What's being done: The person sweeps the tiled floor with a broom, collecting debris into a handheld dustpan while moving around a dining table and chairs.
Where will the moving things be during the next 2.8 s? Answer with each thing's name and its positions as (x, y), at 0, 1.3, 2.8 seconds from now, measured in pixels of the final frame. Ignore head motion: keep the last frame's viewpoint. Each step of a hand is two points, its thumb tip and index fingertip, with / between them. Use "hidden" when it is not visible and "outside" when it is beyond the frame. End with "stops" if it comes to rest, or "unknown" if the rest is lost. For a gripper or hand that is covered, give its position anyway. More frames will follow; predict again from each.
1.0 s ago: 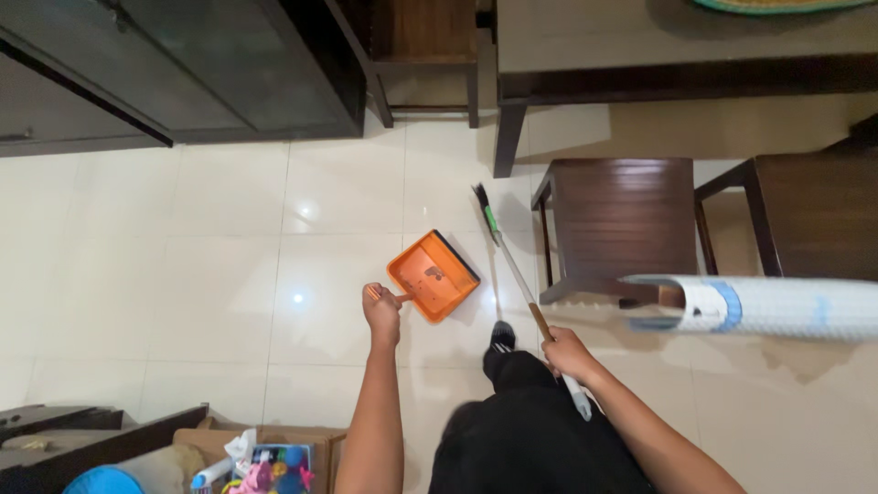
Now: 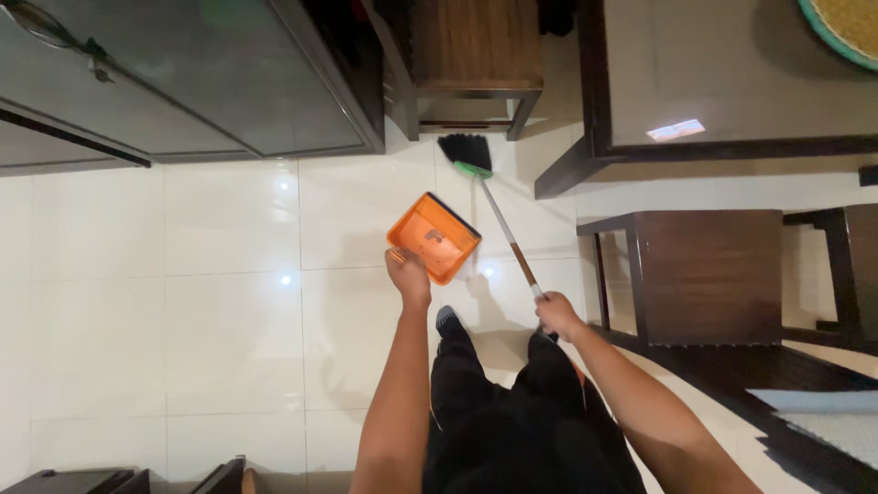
orange long-handled dustpan: (434, 239) (452, 182) (431, 280)
broom with green head and black bristles: (503, 225) (480, 177) (417, 204)
left hand: (409, 251)/(408, 250) (427, 196)/(422, 188) (401, 323)/(394, 322)
right hand: (533, 295)/(531, 303) (495, 230)/(500, 216) (460, 237)/(455, 228)

